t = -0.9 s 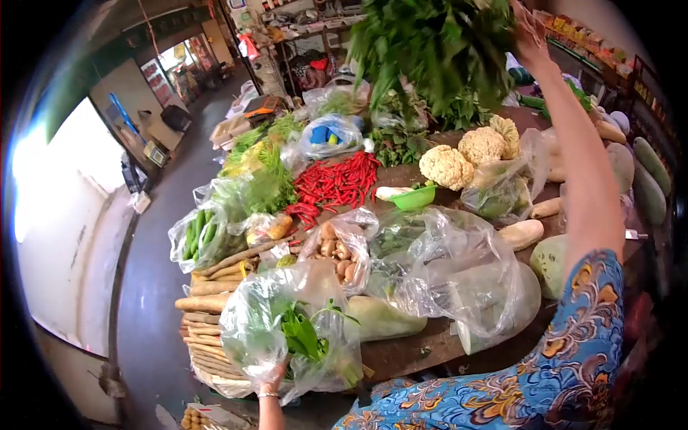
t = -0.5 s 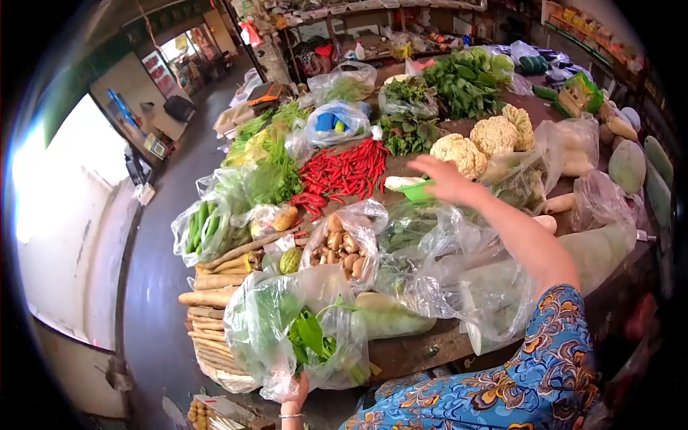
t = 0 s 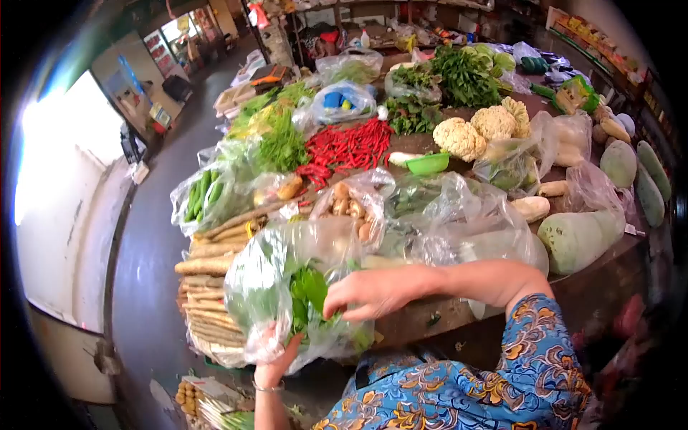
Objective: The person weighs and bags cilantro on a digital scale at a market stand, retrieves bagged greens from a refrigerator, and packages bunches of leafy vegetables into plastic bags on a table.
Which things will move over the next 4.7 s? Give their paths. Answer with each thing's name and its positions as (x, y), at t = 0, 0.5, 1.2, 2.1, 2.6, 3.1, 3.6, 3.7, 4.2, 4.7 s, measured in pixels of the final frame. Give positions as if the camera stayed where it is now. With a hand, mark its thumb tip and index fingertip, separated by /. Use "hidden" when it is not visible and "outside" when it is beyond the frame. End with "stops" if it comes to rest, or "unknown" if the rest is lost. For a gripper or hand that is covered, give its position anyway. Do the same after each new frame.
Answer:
bunch of leafy water spinach with red band: (299, 296) (299, 292) (304, 297) (291, 324) (314, 310) (306, 309) (331, 324) (330, 322) (367, 135) (342, 205)
large clear plastic bag: (292, 290) (277, 294) (288, 299) (296, 301) (284, 310) (252, 307) (288, 271) (290, 278) (297, 308) (296, 305)
left hand: (301, 337)/(291, 323) (278, 336)/(270, 321) (341, 346)/(341, 339) (274, 338)/(290, 330) (331, 342)/(341, 335) (241, 330)/(219, 315) (236, 296)/(235, 283) (245, 301)/(248, 289) (266, 320)/(248, 306) (290, 324)/(271, 305)
right hand: (349, 318)/(332, 315) (344, 328)/(344, 311) (351, 336)/(350, 309) (386, 319)/(369, 301) (331, 318)/(333, 324) (351, 333)/(339, 302) (413, 348)/(383, 296) (429, 350)/(397, 290) (501, 217)/(471, 182) (442, 235)/(428, 193)

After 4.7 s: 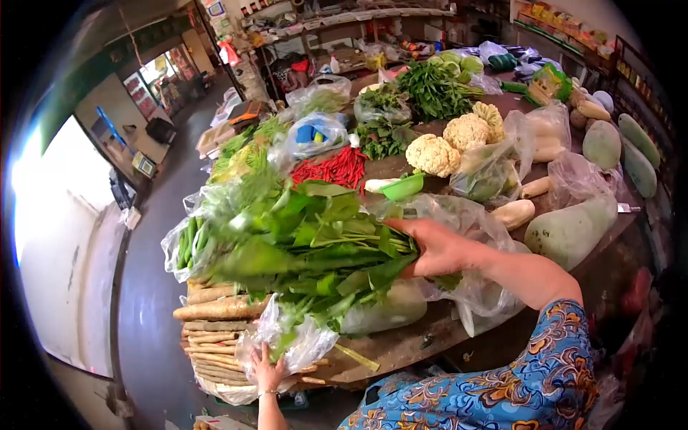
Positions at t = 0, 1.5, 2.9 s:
bunch of leafy water spinach with red band: (306, 247) (407, 134) (407, 134)
large clear plastic bag: (288, 342) (284, 332) (297, 420)
left hand: (284, 360)/(264, 343) (242, 366)/(235, 352) outside/(296, 421)
right hand: (402, 269)/(383, 227) (382, 291)/(350, 265) (316, 422)/(304, 410)

